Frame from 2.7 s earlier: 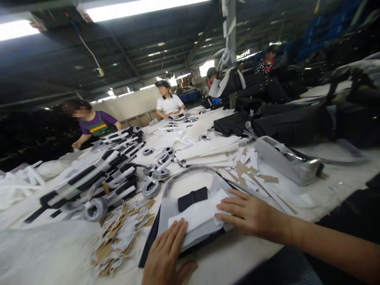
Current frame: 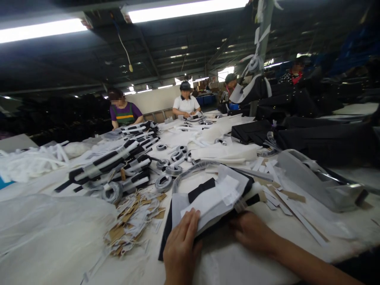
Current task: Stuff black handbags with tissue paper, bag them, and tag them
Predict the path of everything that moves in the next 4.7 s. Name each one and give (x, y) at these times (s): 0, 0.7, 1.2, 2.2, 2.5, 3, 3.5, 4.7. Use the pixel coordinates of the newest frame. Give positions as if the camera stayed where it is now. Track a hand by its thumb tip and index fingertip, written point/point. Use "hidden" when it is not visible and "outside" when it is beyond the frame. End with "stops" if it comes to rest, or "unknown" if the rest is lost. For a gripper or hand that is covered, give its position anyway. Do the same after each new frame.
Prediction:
black handbag in white protective wrap: (208, 202) (226, 224) (223, 227) (225, 226) (226, 226) (229, 227) stops
long clear tape strip: (229, 237) (207, 190) (205, 189) (206, 204) (202, 189) (198, 196) (203, 221) outside
left hand: (189, 235)/(197, 213) (212, 250)/(218, 242) (211, 251)/(218, 245) (211, 253)/(218, 247) (216, 252)/(222, 248) (217, 252)/(224, 243) (216, 259)/(224, 243) (208, 256)/(212, 244)
right hand: (228, 228)/(224, 233) (206, 183)/(210, 182) (204, 180)/(208, 181) (202, 192)/(204, 193) (201, 182)/(202, 184) (194, 185)/(196, 188) (207, 229)/(207, 234) (219, 227)/(206, 219)

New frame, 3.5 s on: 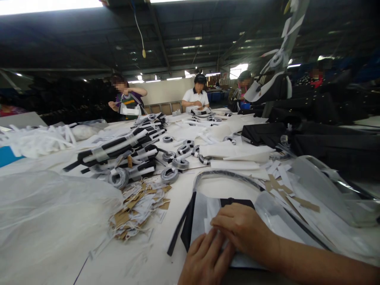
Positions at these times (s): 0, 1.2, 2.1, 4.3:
long clear tape strip: (213, 218) outside hidden hidden
left hand: (226, 258)/(234, 243) (217, 254)/(221, 243) (216, 251)/(221, 241) (216, 251)/(224, 241)
right hand: (216, 227)/(216, 232) (232, 227)/(219, 217) (219, 196)/(203, 187) unknown

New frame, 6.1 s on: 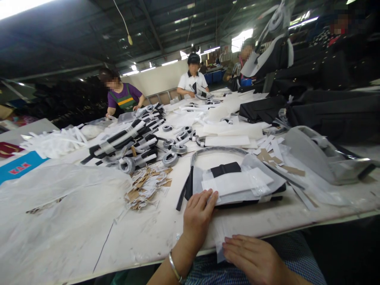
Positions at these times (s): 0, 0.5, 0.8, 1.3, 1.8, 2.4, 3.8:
black handbag in white protective wrap: (232, 180) (230, 182) (229, 182) (230, 186) (226, 185) (227, 184) (229, 183)
long clear tape strip: (223, 239) (216, 228) (221, 235) (224, 238) (211, 184) (211, 186) (225, 236)
right hand: (240, 259)/(226, 256) (231, 229)/(219, 232) (236, 245)/(224, 246) (219, 180)/(211, 174) (207, 172)/(207, 177) (204, 169)/(211, 177) (238, 244)/(225, 246)

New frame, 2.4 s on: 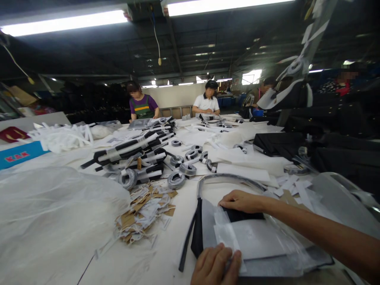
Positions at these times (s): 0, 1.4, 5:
long clear tape strip: (224, 230) outside hidden
left hand: (232, 261)/(240, 256) (234, 273)/(241, 255) (220, 272)/(232, 254)
right hand: (219, 204)/(226, 216) outside outside

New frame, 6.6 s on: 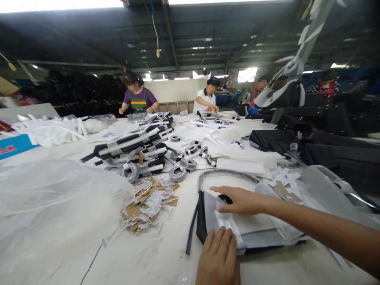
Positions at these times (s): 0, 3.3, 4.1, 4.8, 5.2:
black handbag in white protective wrap: (245, 222) hidden (278, 220) (317, 242) (298, 219)
coiled strap in plastic wrap: (178, 173) (202, 158) (237, 176) (249, 171) (235, 152)
left hand: (238, 255)/(236, 237) (206, 152)/(204, 156) (270, 178)/(256, 179) (296, 158)/(277, 174) (275, 148)/(250, 152)

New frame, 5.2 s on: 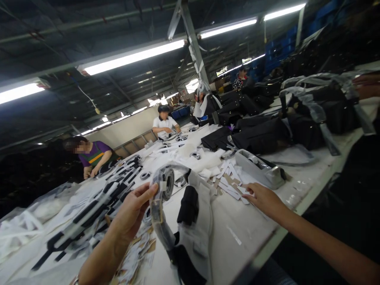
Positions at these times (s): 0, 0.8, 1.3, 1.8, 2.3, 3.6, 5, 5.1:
black handbag in white protective wrap: (189, 223) (184, 230) (184, 237) (180, 239) (178, 242) (179, 248) (192, 231) (194, 226)
coiled strap in plastic wrap: (166, 184) (168, 193) (168, 196) (166, 197) (165, 196) (172, 192) (179, 192) (179, 193)
brown and white paper strip: (240, 191) (244, 197) (190, 204) (180, 204) (181, 212) (170, 203) (176, 206) (176, 207)
left hand: (161, 187)/(160, 188) (163, 202)/(164, 196) (166, 201)/(171, 199) (164, 203)/(167, 197) (165, 207)/(169, 202) (171, 207)/(170, 201) (178, 205)/(175, 198) (179, 205)/(174, 199)
right hand: (243, 195)/(244, 194) (257, 203)/(258, 209) (198, 204)/(197, 210) (179, 202)/(181, 211) (170, 206)/(170, 213) (172, 200)/(174, 207) (197, 194)/(194, 194) (215, 181)/(212, 180)

